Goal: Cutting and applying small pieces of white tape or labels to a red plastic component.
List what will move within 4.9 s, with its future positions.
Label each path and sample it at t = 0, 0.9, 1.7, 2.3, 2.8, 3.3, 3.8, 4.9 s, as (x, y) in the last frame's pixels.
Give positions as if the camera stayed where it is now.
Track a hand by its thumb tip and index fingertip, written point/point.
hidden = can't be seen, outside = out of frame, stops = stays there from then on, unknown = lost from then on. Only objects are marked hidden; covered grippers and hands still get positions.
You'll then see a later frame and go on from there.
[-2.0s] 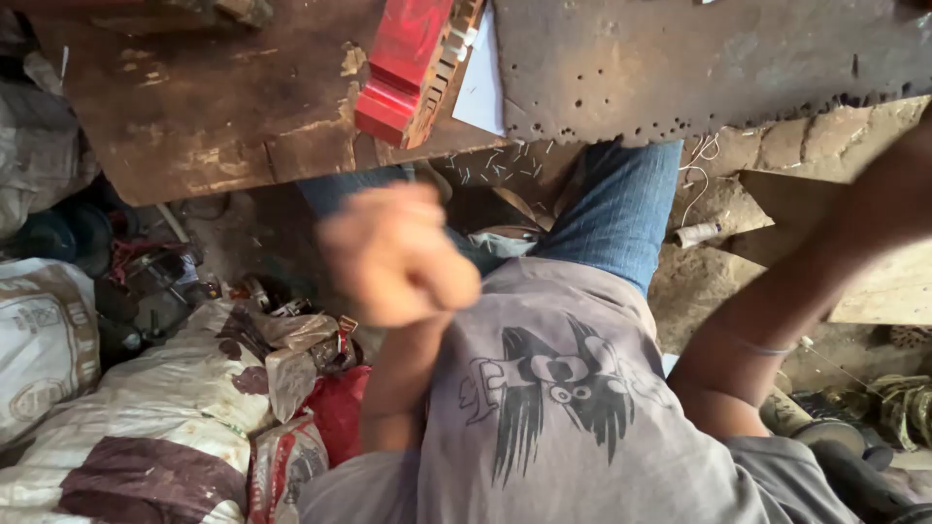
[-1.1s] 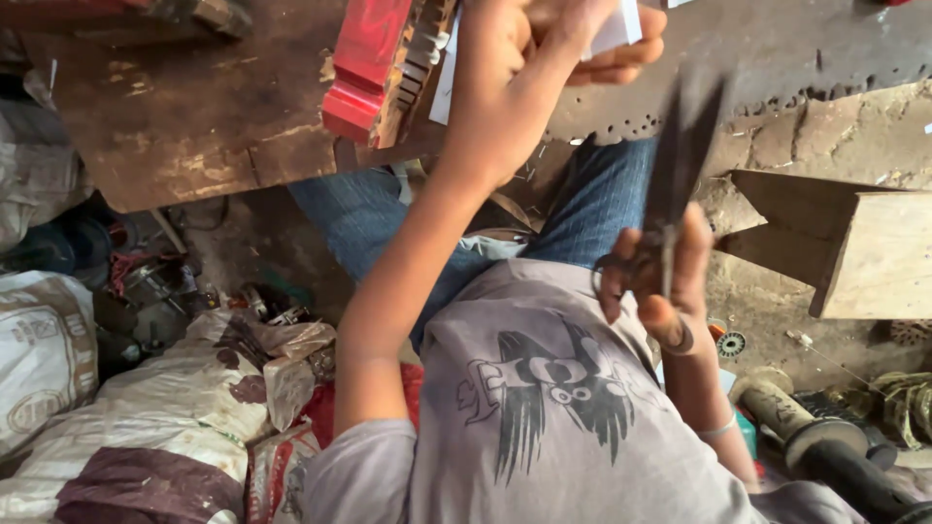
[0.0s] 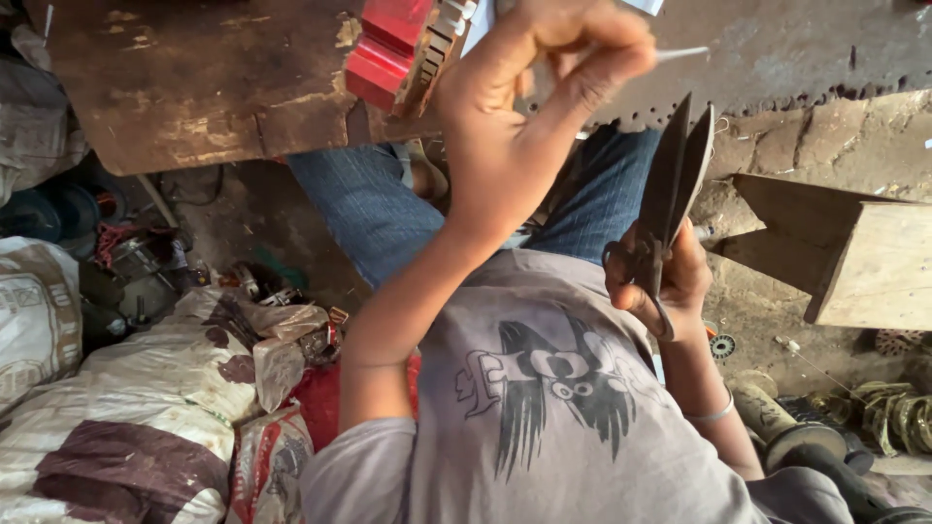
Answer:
large black metal scissors: (658, 233) (643, 234) hidden hidden hidden hidden hidden (916, 129)
small white paper piece: (676, 54) (653, 106) (639, 120) (590, 182) (498, 96) hidden hidden hidden
left hand: (630, 57)/(611, 43) (637, 109)/(655, 85) (630, 148)/(619, 152) (601, 225)/(588, 191) (424, 199)/(345, 126) (435, 101)/(384, 27) (473, 98)/(389, 31) unknown
right hand: (620, 306)/(655, 216) (636, 314)/(629, 207) (912, 130)/(899, 110) (620, 183)/(621, 183) (516, 109)/(524, 84) (468, 59)/(475, 52) (478, 44)/(500, 39) (899, 167)/(892, 159)

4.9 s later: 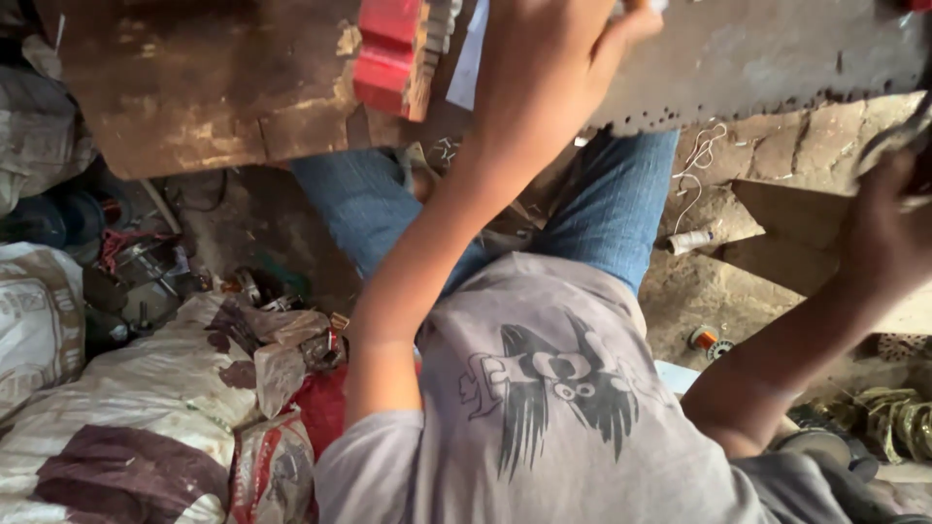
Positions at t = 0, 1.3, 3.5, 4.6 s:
large black metal scissors: (906, 138) (620, 241) hidden hidden
small white paper piece: hidden (621, 114) (630, 136) (597, 192)
right hand: (890, 176)/(883, 168) (605, 314)/(620, 192) (840, 78)/(823, 59) (597, 202)/(617, 181)

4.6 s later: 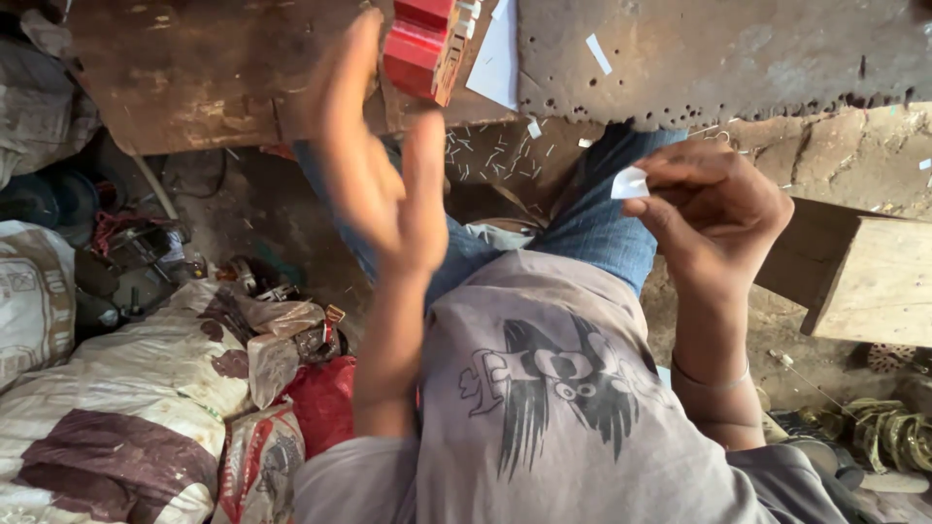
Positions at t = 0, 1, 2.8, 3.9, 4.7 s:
large black metal scissors: hidden hidden outside (652, 228) (664, 225)
small white paper piece: (629, 183) (454, 78) (445, 88) stops
small white paper piece: hidden hidden hidden (678, 87) (647, 33)
left hand: (441, 131)/(406, 73) (414, 34)/(406, 8) (642, 6)/outside (659, 85)/(683, 60) (660, 56)/(654, 3)
right hand: (630, 193)/(652, 173) (492, 52)/(500, 61) outside (657, 303)/(665, 177) (644, 302)/(662, 195)

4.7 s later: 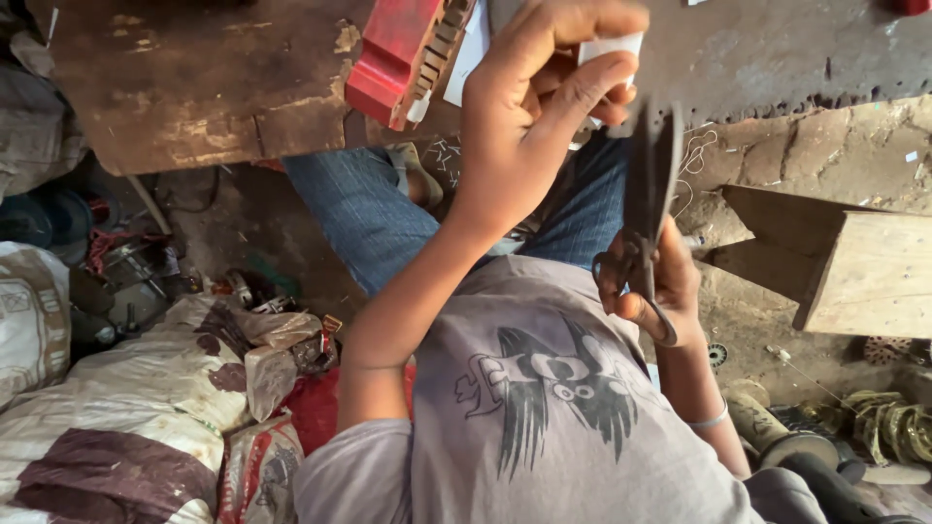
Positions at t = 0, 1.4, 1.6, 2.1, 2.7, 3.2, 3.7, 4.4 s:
large black metal scissors: (642, 233) (889, 168) (916, 127) hidden hidden hidden hidden hidden
small white paper piece: (609, 52) (613, 90) (630, 116) (633, 205) (516, 144) (439, 100) (437, 105) hidden
left hand: (623, 74)/(614, 24) (614, 95)/(617, 65) (609, 122)/(599, 107) (607, 251)/(618, 222) (441, 202)/(446, 178) (381, 140)/(383, 87) (379, 141)/(392, 106) (455, 88)/(384, 64)
right hand: (625, 309)/(640, 203) (744, 231)/(817, 168) (770, 196)/(801, 170) (653, 217)/(653, 213) (516, 157)/(541, 132) (461, 96)/(466, 85) (441, 95)/(492, 84) (533, 86)/(541, 79)

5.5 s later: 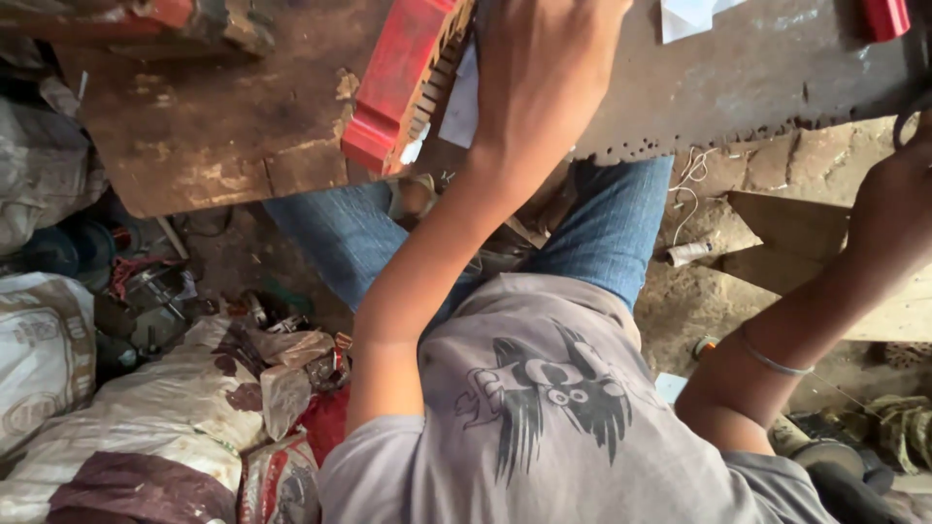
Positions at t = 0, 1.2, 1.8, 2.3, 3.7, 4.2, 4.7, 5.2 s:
large black metal scissors: hidden (814, 123) (815, 133) (631, 249) (627, 252) (633, 251) (701, 229) hidden
small white paper piece: hidden (655, 134) (659, 152) (597, 79) (600, 88) (627, 137) (601, 122) (590, 161)
left hand: (623, 2)/outside (646, 141)/(657, 115) (646, 127)/(663, 94) (580, 83)/(594, 55) (581, 94)/(587, 87) (607, 136)/(629, 113) (588, 120)/(612, 92) (578, 183)/(574, 185)

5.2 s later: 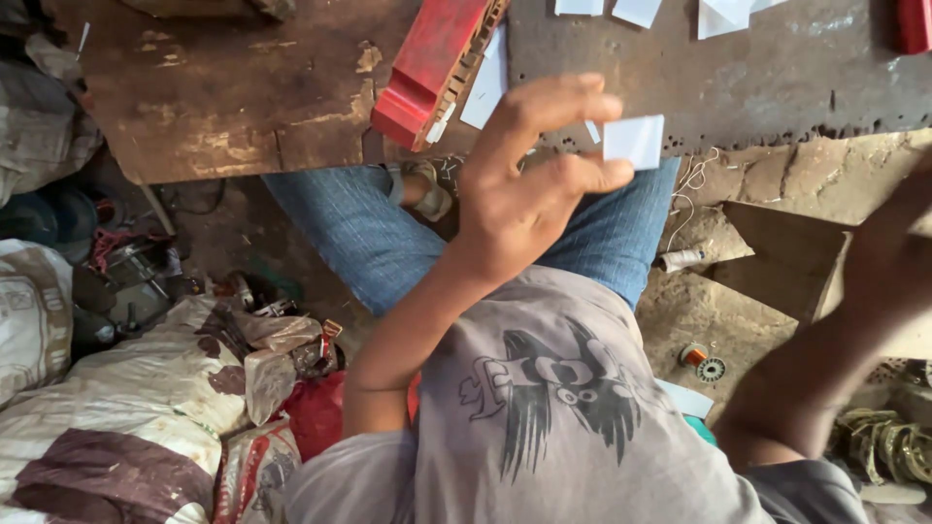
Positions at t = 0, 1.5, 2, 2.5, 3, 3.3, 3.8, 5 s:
large black metal scissors: hidden hidden hidden hidden hidden (894, 165) (647, 234) (666, 248)
red slotted motor stator: (437, 70) (418, 76) (430, 69) (433, 58) stops
small white paper piece: (636, 10) (636, 10) (636, 10) (636, 10) (678, 45) (709, 71) (651, 75) (630, 93)
left hand: (616, 165)/(614, 165) (398, 182)/(351, 53) (480, 145)/(394, 50) (476, 125)/(380, 92) (638, 23)/outside (680, 73)/(699, 36) (626, 80)/(654, 50) (648, 90)/(633, 62)
right hand: (850, 165)/(836, 153) (478, 91)/(485, 92) (473, 77)/(514, 67) unknown

